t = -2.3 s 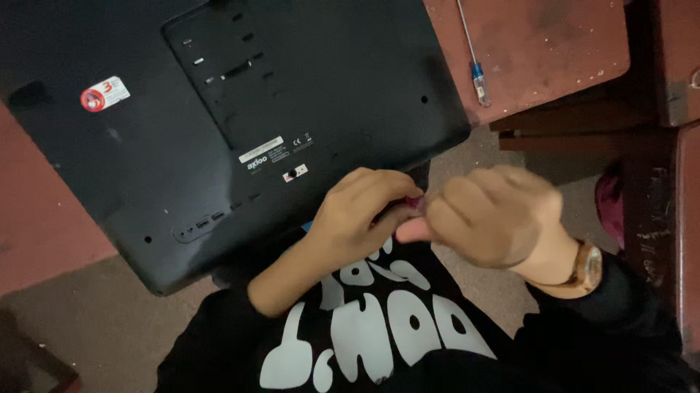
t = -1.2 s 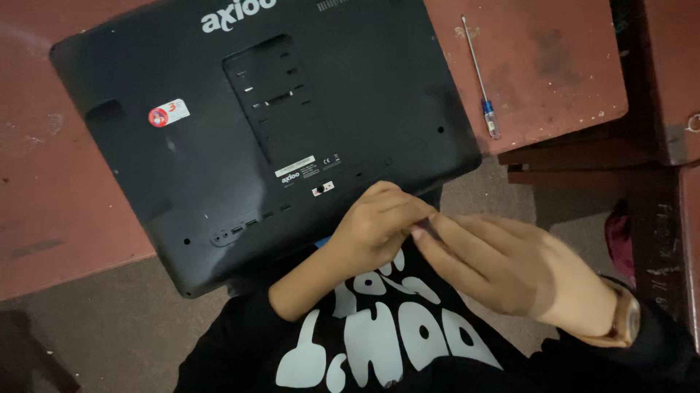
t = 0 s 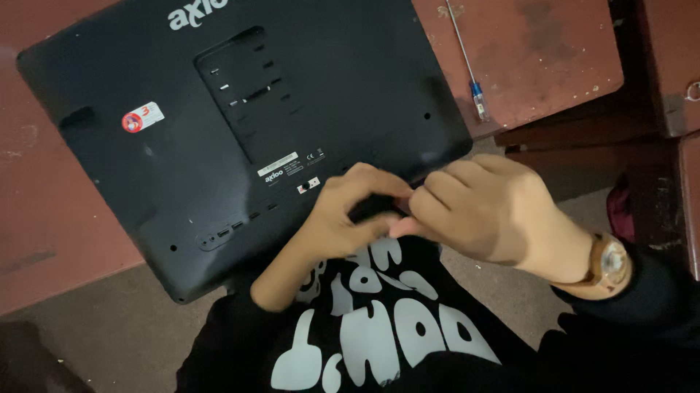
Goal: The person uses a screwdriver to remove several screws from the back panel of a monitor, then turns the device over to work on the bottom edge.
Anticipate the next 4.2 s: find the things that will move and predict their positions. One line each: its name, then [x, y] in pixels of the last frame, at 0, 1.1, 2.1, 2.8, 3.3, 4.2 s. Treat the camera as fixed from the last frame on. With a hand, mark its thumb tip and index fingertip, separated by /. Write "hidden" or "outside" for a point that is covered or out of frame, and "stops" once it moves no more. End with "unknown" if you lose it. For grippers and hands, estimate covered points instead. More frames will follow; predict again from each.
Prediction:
black Axioo monitor: [257, 100] [257, 100] [257, 100] [255, 99] [254, 95] [206, 73]
red-handled screwdriver: [406, 203] [408, 209] [416, 209] [472, 128] [431, 98] [350, 198]
left hand: [402, 221]/[407, 195] [402, 202]/[411, 206] [381, 227]/[384, 192] [308, 239]/[260, 203] [302, 235]/[260, 201] [119, 162]/[47, 135]
right hand: [392, 235]/[441, 212] [395, 244]/[440, 213] [400, 203]/[441, 214] [474, 134]/[434, 110] [426, 103]/[412, 79] [346, 204]/[326, 171]

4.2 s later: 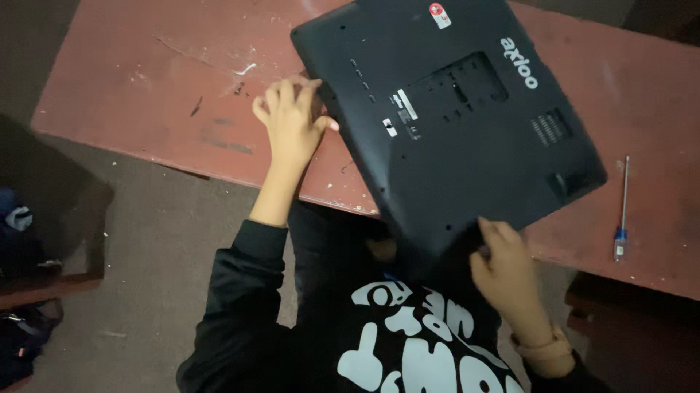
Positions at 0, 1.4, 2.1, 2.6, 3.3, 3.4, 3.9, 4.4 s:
black Axioo monitor: [451, 109] [415, 100] stops
red-handled screwdriver: [483, 251] [398, 263] [406, 282] [410, 287] [433, 291] [429, 288] [425, 290] [455, 271]
small dark screw: hidden [324, 199] [342, 213] [344, 226] [344, 231] [344, 232] [344, 236] [354, 248]
left hand: [337, 126]/[320, 85] [320, 200]/[324, 200] [338, 211]/[345, 213] [339, 226]/[349, 228] [341, 228]/[332, 218] [342, 227]/[334, 214] [346, 238]/[339, 226] [352, 251]/[343, 243]
right hand: [475, 255]/[477, 220] [416, 300]/[409, 284] [427, 322]/[420, 306] [439, 329]/[426, 310] [474, 333]/[454, 314] [464, 327]/[446, 313] [470, 331]/[446, 312] [548, 272]/[458, 277]

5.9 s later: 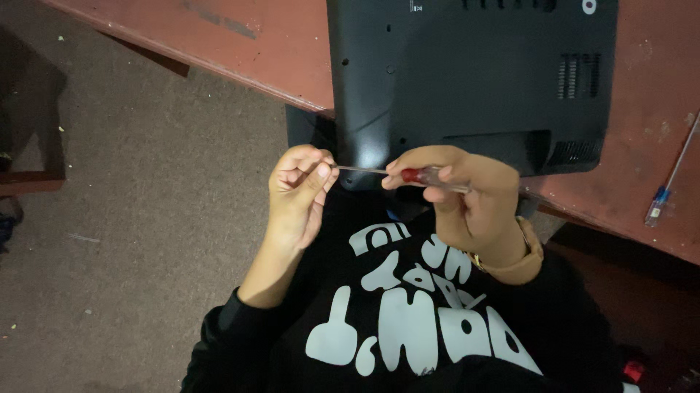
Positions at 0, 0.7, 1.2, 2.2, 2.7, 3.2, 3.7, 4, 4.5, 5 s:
red-handled screwdriver: [402, 175] [400, 165] [371, 173] [375, 178] [375, 173] [382, 184] [380, 181] [365, 184] [358, 193] [359, 187]
small dark screw: [334, 166] [352, 177] [346, 179] [346, 178] [347, 178] [346, 179] [346, 178] [343, 175] [342, 176] hidden
left hand: [327, 169]/[319, 157] [321, 171]/[323, 153] [329, 177]/[333, 158] [331, 177]/[335, 159] [332, 177]/[335, 159] [332, 177]/[335, 160] [332, 177]/[335, 159] [333, 176]/[336, 160] [334, 183]/[335, 166] [349, 184]/[365, 191]
right hand: [432, 187]/[436, 171] [417, 176]/[416, 136] [369, 177]/[364, 149] [372, 183]/[370, 161] [371, 190]/[374, 169] [374, 190]/[380, 173] [374, 190]/[381, 174] [369, 198]/[366, 184] [348, 229]/[385, 202] [372, 200]/[361, 194]

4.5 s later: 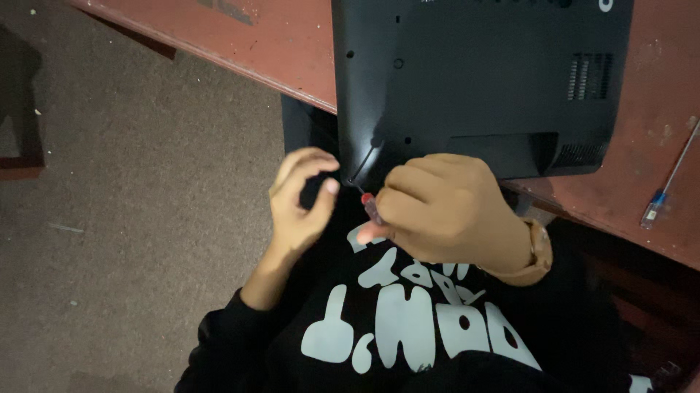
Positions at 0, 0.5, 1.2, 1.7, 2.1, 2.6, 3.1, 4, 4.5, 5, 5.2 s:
red-handled screwdriver: [367, 200] [367, 192] [374, 199] [370, 210] [374, 211] hidden hidden [351, 190] [359, 204] hidden hidden
left hand: [337, 183]/[338, 165] [356, 189]/[371, 194] [363, 215]/[377, 196] [372, 201]/[377, 204] [376, 201]/[374, 202] [357, 191]/[361, 200] [356, 191]/[362, 196] [352, 189]/[367, 193] [357, 194]/[363, 203] [355, 198]/[365, 196] [354, 209]/[362, 196]
right hand: [357, 239]/[394, 208] [382, 208]/[371, 202] [366, 238]/[406, 205] [373, 257]/[401, 224] [361, 261]/[402, 209] [356, 223]/[369, 194] [379, 203]/[353, 212] [382, 198]/[353, 200] [382, 209]/[352, 206] [359, 210]/[386, 212] [331, 231]/[392, 221]

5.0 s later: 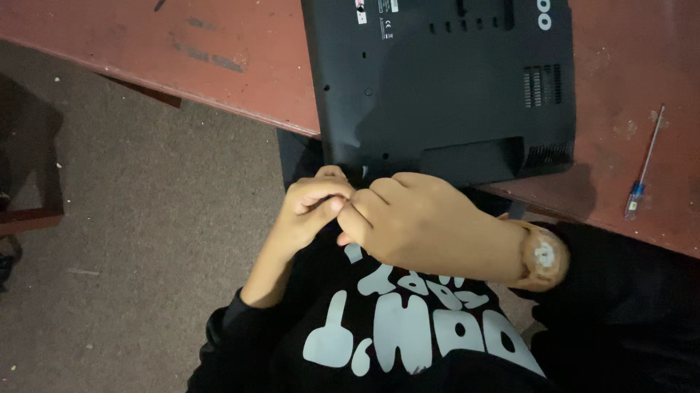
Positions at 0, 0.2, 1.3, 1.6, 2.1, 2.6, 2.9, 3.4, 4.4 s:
red-handled screwdriver: hidden hidden [401, 228] [446, 218] [468, 178] [441, 187] [444, 187] [430, 182] [479, 175]
small dark screw: hidden hidden hidden hidden hidden [318, 136] [319, 141] [329, 157] [385, 172]
left hand: [339, 208]/[351, 209] [339, 220]/[348, 208] outside outside [245, 56]/[249, 61] [317, 138]/[321, 132] [319, 145]/[322, 141] [327, 160]/[331, 154] [385, 176]/[382, 170]
right hand: [342, 218]/[366, 218] [320, 240]/[371, 225] [402, 267]/[439, 240] [470, 228]/[483, 222] [497, 201]/[509, 186] [472, 200]/[483, 192] [481, 198]/[481, 188] [460, 193]/[455, 175] [543, 169]/[517, 165]

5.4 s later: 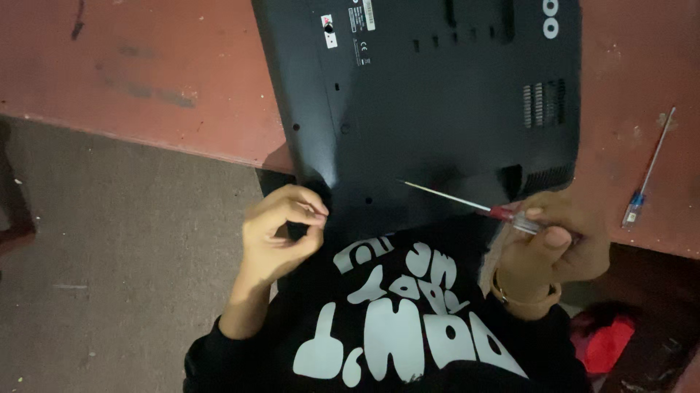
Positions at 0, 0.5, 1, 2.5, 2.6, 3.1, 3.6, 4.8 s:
red-handled screwdriver: [491, 211] [478, 196] [454, 220] [455, 223] [450, 221] [424, 219] [400, 212] [415, 245]
small dark screw: hidden hidden [344, 212] [379, 210] [377, 207] [368, 196] hidden hidden
left hand: [323, 217]/[319, 225] [331, 197]/[321, 207] [339, 208]/[323, 206] [375, 228]/[348, 177] [374, 229]/[348, 177] [378, 228]/[350, 178] [378, 229]/[349, 179] [407, 262]/[415, 224]
right hand: [560, 232]/[539, 217] [511, 218]/[518, 188] [524, 230]/[511, 218] [490, 242]/[487, 219] [480, 239]/[479, 221] [437, 248]/[446, 230] [396, 243]/[411, 221] [406, 305]/[448, 252]

